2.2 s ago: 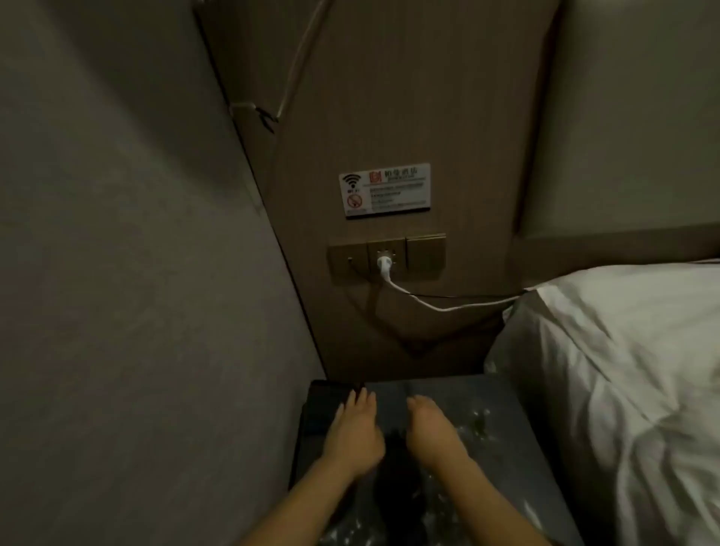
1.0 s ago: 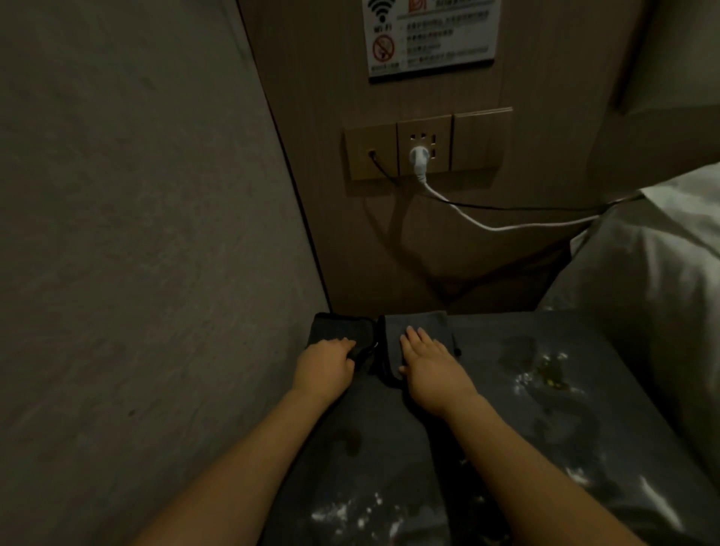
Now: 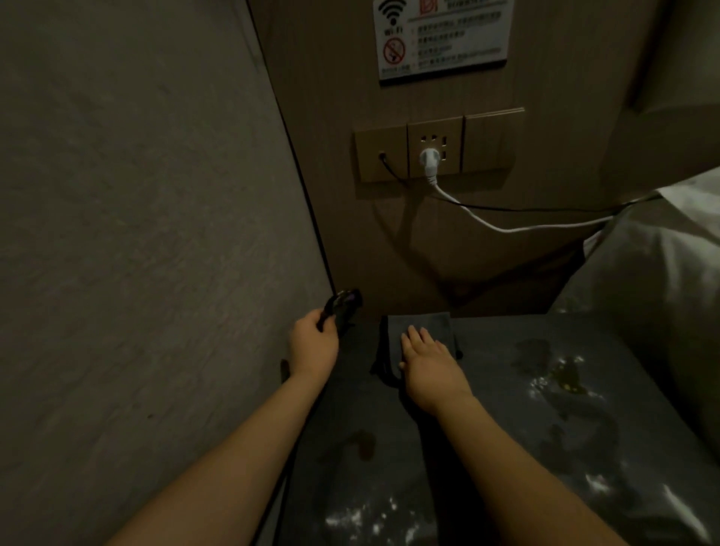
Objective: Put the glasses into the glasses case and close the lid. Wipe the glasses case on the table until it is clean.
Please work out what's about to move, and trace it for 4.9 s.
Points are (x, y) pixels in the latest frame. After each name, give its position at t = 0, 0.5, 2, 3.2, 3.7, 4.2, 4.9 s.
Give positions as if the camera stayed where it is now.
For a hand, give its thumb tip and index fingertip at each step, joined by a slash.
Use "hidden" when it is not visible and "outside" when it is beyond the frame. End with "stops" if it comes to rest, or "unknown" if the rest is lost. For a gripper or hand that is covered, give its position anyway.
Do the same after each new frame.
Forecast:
dark folded cloth with black trim: (339, 308) (319, 295) (435, 345) (563, 331) (582, 339) (590, 339) (511, 362)
gray folded cloth with black trim: (419, 343) (356, 347) (354, 347) stops
left hand: (328, 316)/(335, 313) (313, 297)/(325, 303) (381, 359)/(370, 326) (384, 359)/(370, 328) (402, 371)/(404, 321) (572, 370)/(580, 325) (515, 401)/(502, 347)
right hand: (402, 358)/(404, 326) (342, 361)/(342, 337) (415, 361)/(409, 331) (535, 339)/(533, 313) (552, 350)/(551, 322) (582, 365)/(573, 326) (511, 389)/(496, 345)

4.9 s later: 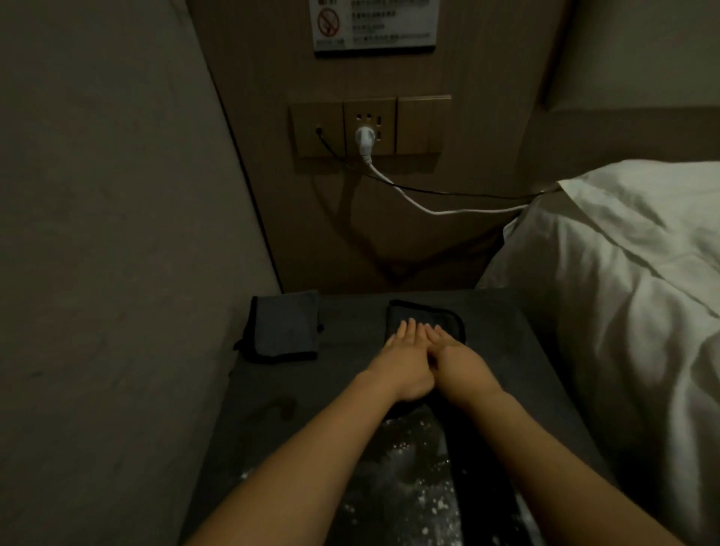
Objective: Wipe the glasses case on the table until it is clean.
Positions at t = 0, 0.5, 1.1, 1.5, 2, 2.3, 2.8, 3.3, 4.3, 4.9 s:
dark folded cloth with black trim: (425, 330) (389, 338) (358, 343) (327, 357) (270, 377) (262, 381) (291, 385) (325, 381) (483, 328) (520, 353)
gray folded cloth with black trim: (282, 326) (282, 326) (282, 326) (279, 311) (282, 310) (287, 313) (279, 313) stops
left hand: (426, 365)/(420, 318) (317, 330)/(328, 304) (287, 331)/(296, 301) (279, 330)/(292, 308) (273, 303)/(279, 300) (265, 311)/(286, 308) (276, 334)/(291, 300) (309, 408)/(310, 359) (473, 368)/(474, 312) (502, 389)/(502, 336)
right hand: (424, 355)/(415, 315) (368, 349)/(376, 320) (337, 353)/(346, 322) (303, 371)/(314, 337) (247, 393)/(255, 356) (239, 402)/(245, 362) (268, 404)/(272, 366) (314, 401)/(314, 363) (475, 344)/(472, 311) (515, 373)/(502, 333)

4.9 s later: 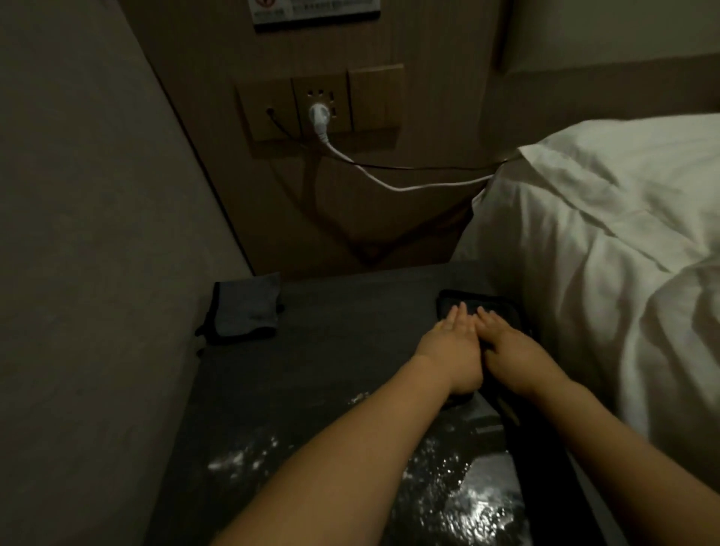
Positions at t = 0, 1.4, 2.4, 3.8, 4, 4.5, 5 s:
dark folded cloth with black trim: (485, 322) (290, 400) (214, 455) (474, 383) (502, 382) (527, 416) (465, 458)
left hand: (468, 359)/(467, 308) (281, 462)/(279, 387) (201, 524)/(200, 442) (469, 438)/(461, 367) (494, 434)/(485, 367) (517, 484)/(508, 398) (452, 528)/(448, 437)
right hand: (480, 343)/(467, 304) (290, 438)/(280, 384) (218, 497)/(204, 440) (484, 408)/(464, 363) (510, 411)/(490, 363) (538, 459)/(513, 401) (476, 525)/(459, 457)

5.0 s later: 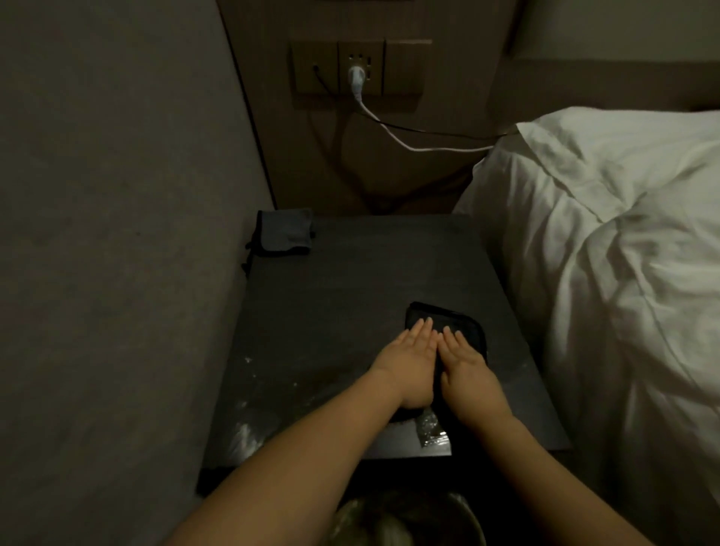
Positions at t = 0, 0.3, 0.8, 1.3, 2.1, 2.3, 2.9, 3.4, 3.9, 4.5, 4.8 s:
dark folded cloth with black trim: (446, 335) (381, 333) (289, 333) (266, 345) (325, 366) (363, 362) (464, 348) (492, 336) (502, 347) (339, 339) (270, 341)
left hand: (432, 374)/(436, 324) (371, 372)/(372, 322) (275, 373)/(277, 321) (258, 385)/(255, 332) (320, 404)/(315, 351) (360, 400)/(353, 348) (461, 388)/(453, 335) (489, 377)/(484, 323) (488, 390)/(493, 336) (326, 378)/(332, 326) (260, 380)/(261, 327)
right hand: (448, 368)/(441, 340) (379, 362)/(376, 326) (289, 360)/(285, 324) (271, 369)/(261, 331) (333, 395)/(317, 353) (374, 395)/(357, 354) (474, 378)/(457, 341) (500, 364)/(486, 328) (504, 383)/(498, 341) (342, 366)/(335, 330) (276, 365)/(265, 325)

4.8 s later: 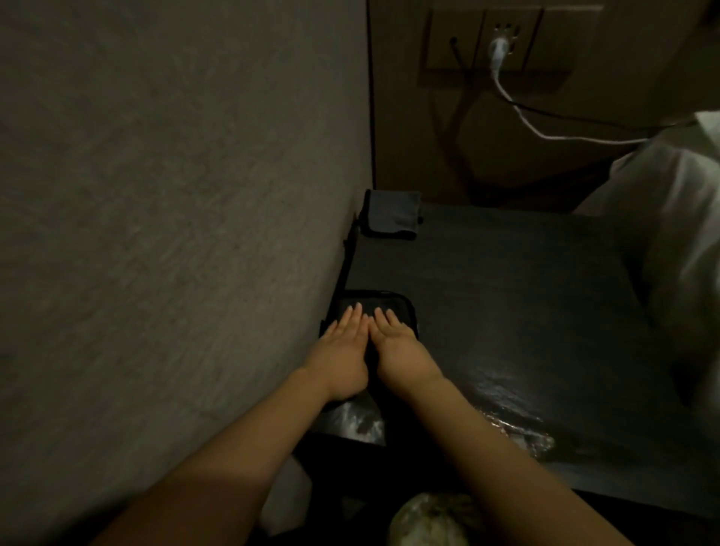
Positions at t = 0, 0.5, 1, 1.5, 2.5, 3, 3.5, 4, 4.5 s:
dark folded cloth with black trim: (374, 322) (345, 366) (344, 380) (346, 390) (429, 409) (508, 424) (598, 440) (649, 453) (678, 499)
left hand: (360, 359)/(365, 307) (333, 414)/(332, 353) (329, 418)/(337, 363) (331, 419)/(336, 372) (424, 445)/(427, 393) (509, 467)/(508, 409) (598, 490)/(599, 423) (638, 497)/(652, 439) (645, 522)/(679, 488)
right hand: (378, 347)/(370, 306) (341, 402)/(334, 353) (349, 409)/(341, 372) (348, 421)/(342, 379) (443, 478)/(435, 424) (514, 495)/(509, 439) (599, 491)/(595, 438) (654, 511)/(647, 457) outside/(662, 526)

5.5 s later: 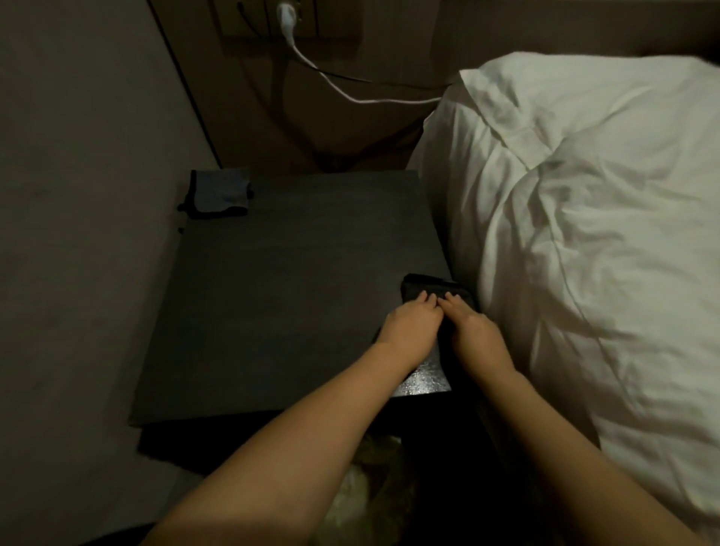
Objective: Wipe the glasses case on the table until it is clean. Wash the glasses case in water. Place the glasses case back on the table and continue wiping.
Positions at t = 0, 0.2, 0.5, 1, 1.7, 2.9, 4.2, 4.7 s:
dark folded cloth with black trim: (439, 299) (434, 333) (372, 409) (329, 482) (336, 455) (303, 365) (296, 159) (290, 142)
left hand: (425, 315)/(439, 295) (420, 362)/(433, 329) (359, 447)/(380, 410) (273, 426)/(287, 409) (326, 449)/(327, 449) (271, 358)/(278, 341) (245, 187)/(228, 169) (257, 193)/(237, 170)
right hand: (452, 323)/(437, 294) (451, 363)/(434, 328) (383, 442)/(366, 404) (359, 478)/(349, 478) (345, 476)/(330, 464) (309, 354)/(320, 341) (306, 138)/(296, 135) (300, 119)/(289, 115)

